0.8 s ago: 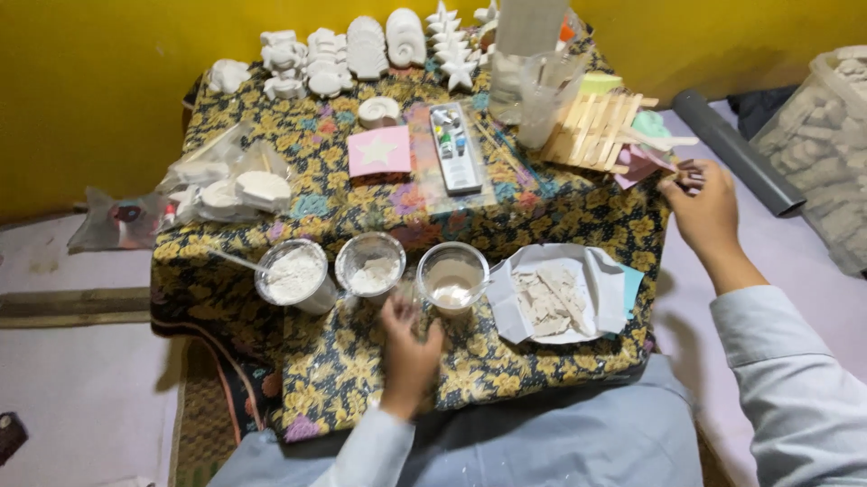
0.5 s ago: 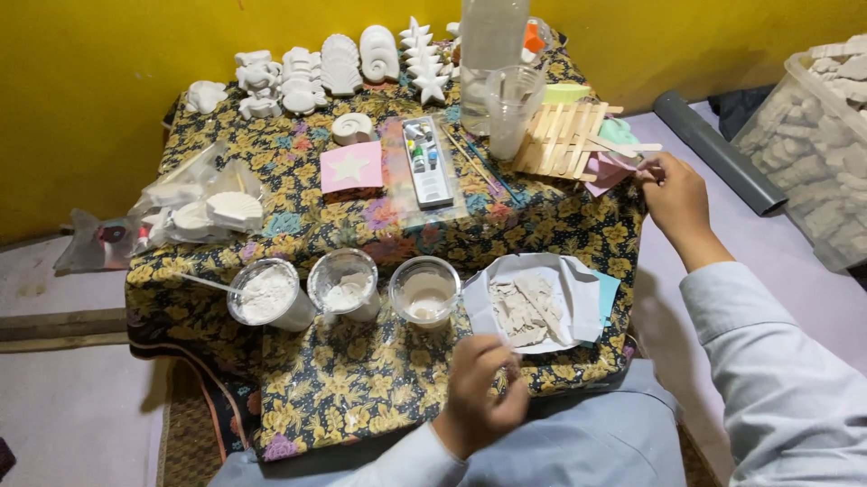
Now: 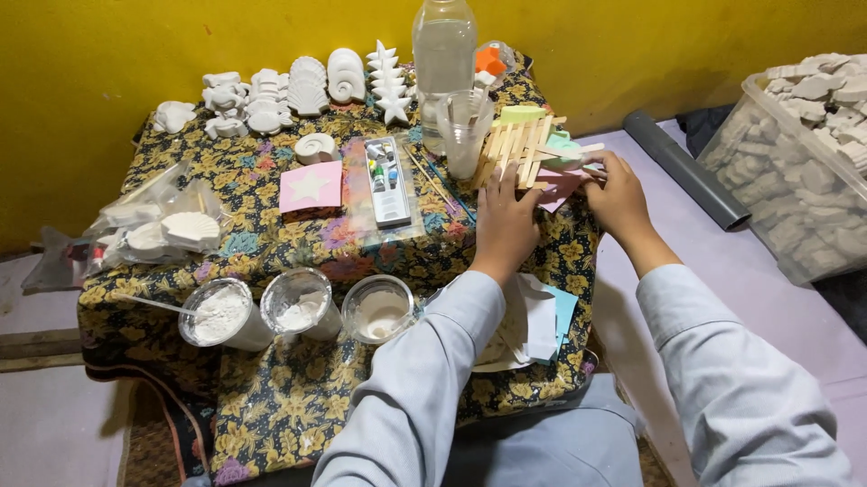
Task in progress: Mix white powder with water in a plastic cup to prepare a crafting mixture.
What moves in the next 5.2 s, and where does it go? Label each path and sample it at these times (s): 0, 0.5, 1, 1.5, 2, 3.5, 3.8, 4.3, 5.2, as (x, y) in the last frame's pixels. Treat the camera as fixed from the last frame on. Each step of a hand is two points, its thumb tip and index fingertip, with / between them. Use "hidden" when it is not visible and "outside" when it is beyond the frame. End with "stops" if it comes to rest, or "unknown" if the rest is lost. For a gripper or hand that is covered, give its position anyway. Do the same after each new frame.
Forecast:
yellow silicone mold: hidden hidden (560, 180) (557, 175) (571, 175) (600, 185) (594, 179) (625, 193) (404, 442)
wooden popsicle stick rack: (516, 149) (502, 153) (501, 152) (504, 152) (505, 150) (499, 161) (498, 161) (505, 182) (505, 182)
pink silicone mold: (562, 184) (558, 172) (559, 153) (552, 145) (553, 146) hidden hidden (567, 208) (567, 208)
mint green silicone mold: (562, 147) (550, 144) (556, 137) (552, 133) (568, 136) (558, 158) (563, 156) (565, 180) (565, 180)
loose wooden craft sticks: (577, 150) (558, 124) (555, 122) (550, 116) (554, 118) (558, 140) (558, 138) (566, 159) (566, 159)
left hand: (531, 223)/(538, 196) (543, 206)/(566, 183) (532, 192)/(556, 162) (527, 183)/(547, 152) (528, 180)/(548, 156) (556, 202)/(575, 159) (566, 190)/(571, 169) (560, 221)/(578, 194) (386, 445)/(390, 421)
right hand: (580, 176)/(586, 164) (578, 158)/(575, 147) (591, 165)/(588, 157) (564, 183)/(566, 185) (584, 187)/(580, 175) (624, 186)/(622, 188) (618, 182)/(615, 186) (663, 195)/(652, 190) (493, 394)/(488, 378)

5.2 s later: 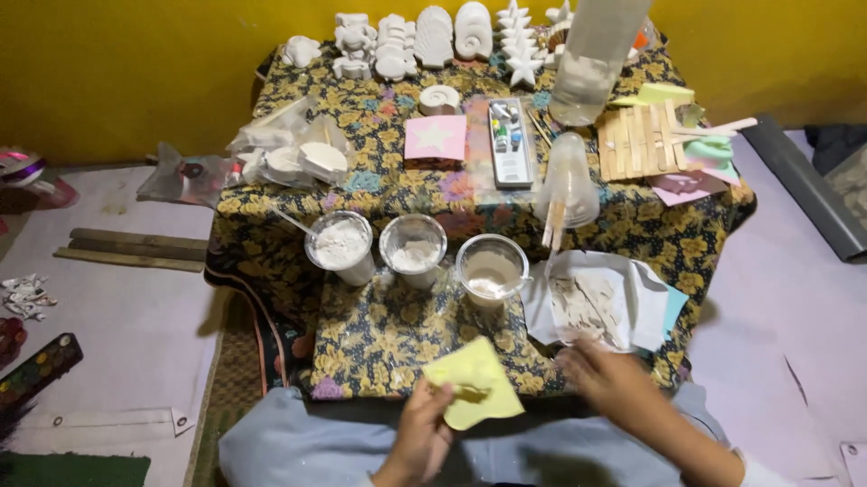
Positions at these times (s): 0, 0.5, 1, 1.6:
yellow silicone mold: (471, 383) (412, 344) (420, 354) (421, 348)
clear plastic cup with stirring sticks: (566, 183) (566, 183) (599, 99) (591, 106)
left hand: (452, 383)/(454, 363) (393, 346)/(395, 326) (396, 351)/(410, 336) (397, 346)/(411, 329)
right hand: (567, 356)/(560, 342) (579, 202)/(567, 168) (641, 81)/(630, 87) (628, 85)/(612, 89)

